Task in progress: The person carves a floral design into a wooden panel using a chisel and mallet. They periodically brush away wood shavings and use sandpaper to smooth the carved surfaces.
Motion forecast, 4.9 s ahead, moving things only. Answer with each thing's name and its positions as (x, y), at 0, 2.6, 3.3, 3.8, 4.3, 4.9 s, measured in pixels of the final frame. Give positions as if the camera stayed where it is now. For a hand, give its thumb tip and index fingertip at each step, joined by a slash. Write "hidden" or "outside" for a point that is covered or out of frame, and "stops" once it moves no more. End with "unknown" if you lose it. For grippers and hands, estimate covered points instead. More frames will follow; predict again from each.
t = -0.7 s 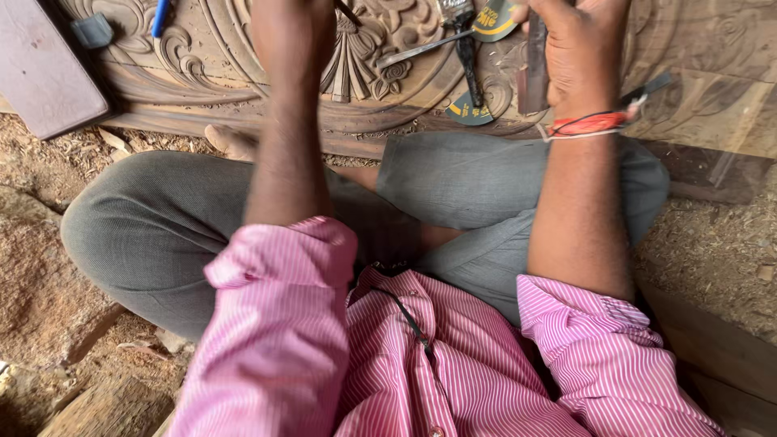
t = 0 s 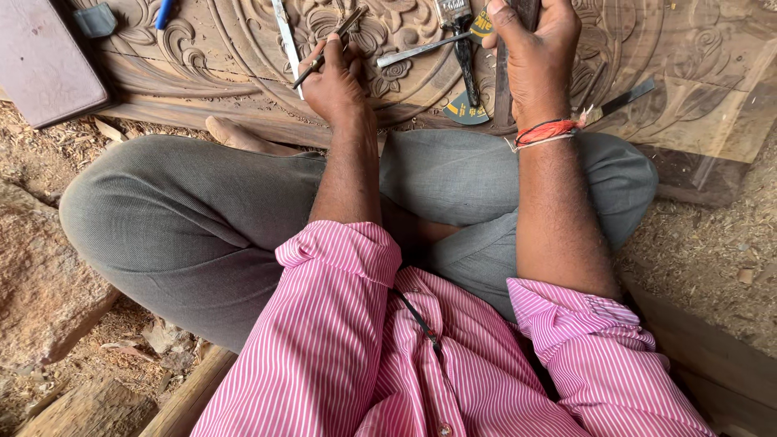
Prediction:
thin dark metal carving chisel: (328, 50) (312, 39) (431, 43) (430, 28) (473, 46) (469, 17)
dark wooden stick mallet: (515, 42) hidden (547, 0) stops
left hand: (334, 36)/(325, 40) (320, 23)/(326, 34) (449, 44)/(424, 8) (439, 31)/(424, 9) (482, 51)/(477, 24) (473, 38)/(469, 11)

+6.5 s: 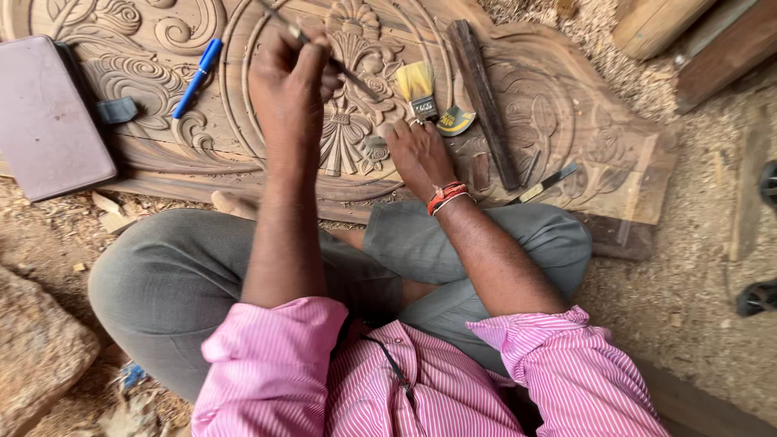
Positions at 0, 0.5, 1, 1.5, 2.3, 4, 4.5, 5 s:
thin dark metal carving chisel: (318, 50) (323, 65) (312, 46) (298, 48) (250, 135) stops
paintbrush with yellow bristles and black handle: (422, 107) (422, 107) (422, 107) (422, 107) (412, 112) (334, 91) (350, 98) (350, 152)
slim steel chisel with flared tip: (379, 142) (379, 158) (379, 169) (379, 179) (384, 184) stops
left hand: (323, 33)/(322, 42) (327, 50)/(328, 47) (294, 43)/(300, 48) (300, 42)/(293, 26) (253, 109)/(238, 108) unknown
right hand: (396, 142)/(389, 136) (396, 116)/(390, 100) (408, 144)/(404, 138) (382, 176)/(375, 176) (445, 139)/(426, 117) (340, 84)/(335, 88) (347, 92)/(346, 105) (361, 135)/(358, 143)

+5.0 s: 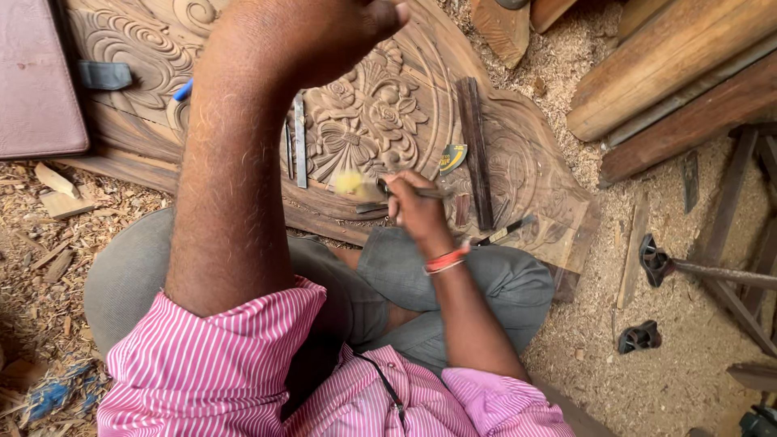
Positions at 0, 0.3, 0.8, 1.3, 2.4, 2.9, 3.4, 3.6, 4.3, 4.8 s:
thin dark metal carving chisel: (289, 146) (289, 146) (289, 146) hidden (316, 125) (361, 140) (405, 155) (422, 160) (427, 146) (426, 141)
dark wooden stick mallet: (475, 154) (475, 154) (475, 154) (475, 154) (472, 163) (506, 150) (531, 132) (509, 141) (466, 189) (473, 162)
paintbrush with yellow bristles and black handle: (382, 187) (409, 206) (512, 183) (523, 196) (523, 189) stops
right hand: (399, 175)/(392, 181) (418, 189)/(413, 197) (497, 186)/(511, 171) (501, 205)/(529, 186) (462, 185)/(486, 180) (492, 160)/(489, 167) (519, 151)/(521, 145) (501, 163)/(527, 144) (471, 170)/(466, 155) (475, 142)/(465, 130)

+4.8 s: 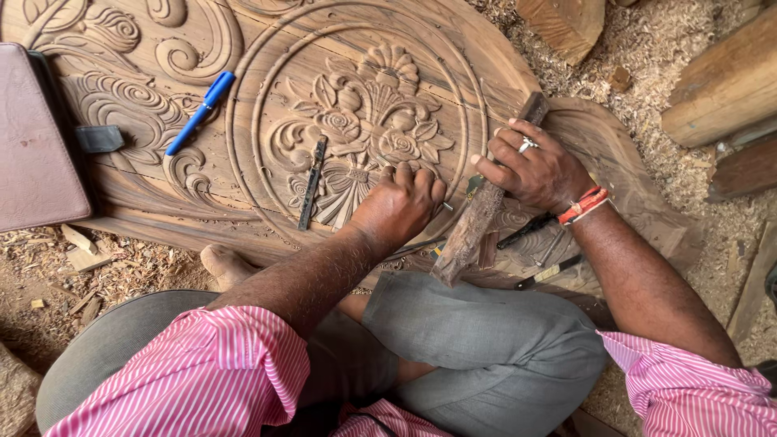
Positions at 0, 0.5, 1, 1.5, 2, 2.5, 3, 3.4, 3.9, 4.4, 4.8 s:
dark wooden stick mallet: (490, 192) (485, 187) (492, 201) (480, 214) (487, 205) (547, 163) (433, 267) (449, 265) (445, 260) (447, 261) (432, 260)
left hand: (423, 198)/(419, 187) (424, 201)/(418, 191) (419, 205)/(420, 189) (418, 207)/(434, 180) (413, 212)/(432, 183) (413, 207)/(417, 189) (421, 208)/(420, 187) stops
right hand: (493, 167)/(476, 157) (492, 169)/(473, 158) (487, 176)/(476, 169) (483, 186)/(471, 178) (486, 189)/(478, 179) (517, 211)/(551, 191) (438, 263)/(426, 262) (441, 264)/(439, 245) (438, 262)/(428, 249) (437, 264)/(429, 251) (428, 261)/(423, 249)

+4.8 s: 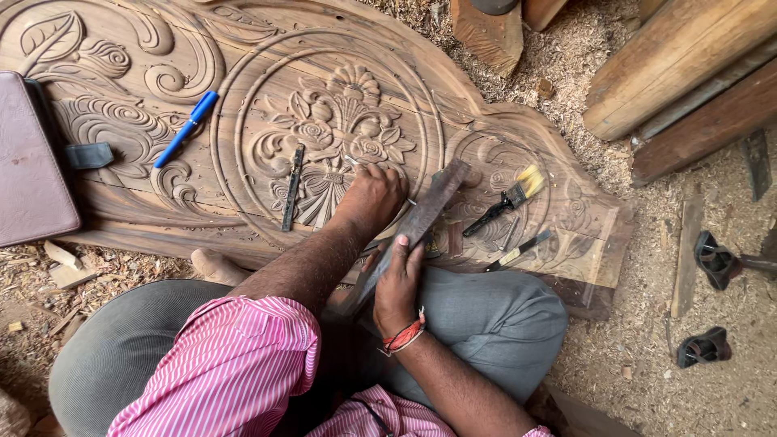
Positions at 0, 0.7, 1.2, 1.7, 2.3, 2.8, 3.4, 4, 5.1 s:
thin dark metal carving chisel: (380, 180) (377, 178) (378, 180) (376, 179) (374, 181) (372, 186) (374, 186) (365, 187) (353, 192)
dark wooden stick mallet: (407, 239) (525, 169) (434, 202) (430, 207) (430, 210) (427, 214) (426, 228) (412, 224) (399, 239)
left hand: (394, 196)/(390, 180) (387, 194)/(398, 177) (380, 193)/(396, 175) (385, 194)/(393, 179) (383, 198)/(393, 181) (382, 201)/(384, 191) (378, 199)/(386, 190) (371, 200)/(390, 189) (354, 202)/(368, 197)
right hand: (403, 238)/(398, 231) (453, 206)/(467, 194) (453, 195)/(443, 176) (447, 192)/(438, 178) (440, 188)/(437, 187) (445, 198)/(437, 191) (437, 204)/(433, 197) (431, 209)/(431, 206) (427, 236)/(424, 222)

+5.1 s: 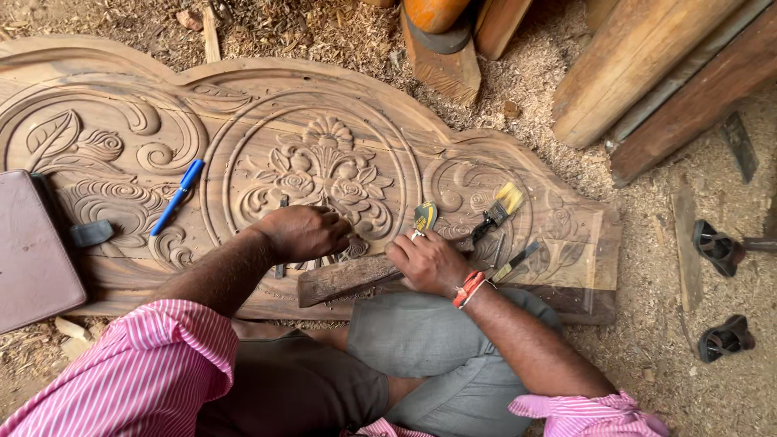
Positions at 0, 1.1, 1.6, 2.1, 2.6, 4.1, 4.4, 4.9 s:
thin dark metal carving chisel: (325, 232) (329, 214) (283, 126) (277, 174) (284, 188) (304, 171) (310, 176) (301, 170)
dark wooden stick mallet: (376, 269) (364, 280) (400, 202) (449, 172) (435, 190) (447, 180) (340, 157) (313, 132)
left hand: (328, 241)/(341, 234) (314, 233)/(318, 232) (294, 125)/(288, 111) (300, 186)/(283, 160) (291, 195)/(279, 177) (302, 167)/(287, 158) stops
right hand: (404, 263)/(396, 250) (383, 295)/(373, 261) (398, 228)/(417, 207) (429, 201)/(455, 188) (421, 218)/(446, 202) (436, 205)/(454, 178) (364, 199)/(371, 144) (319, 164)/(299, 110)

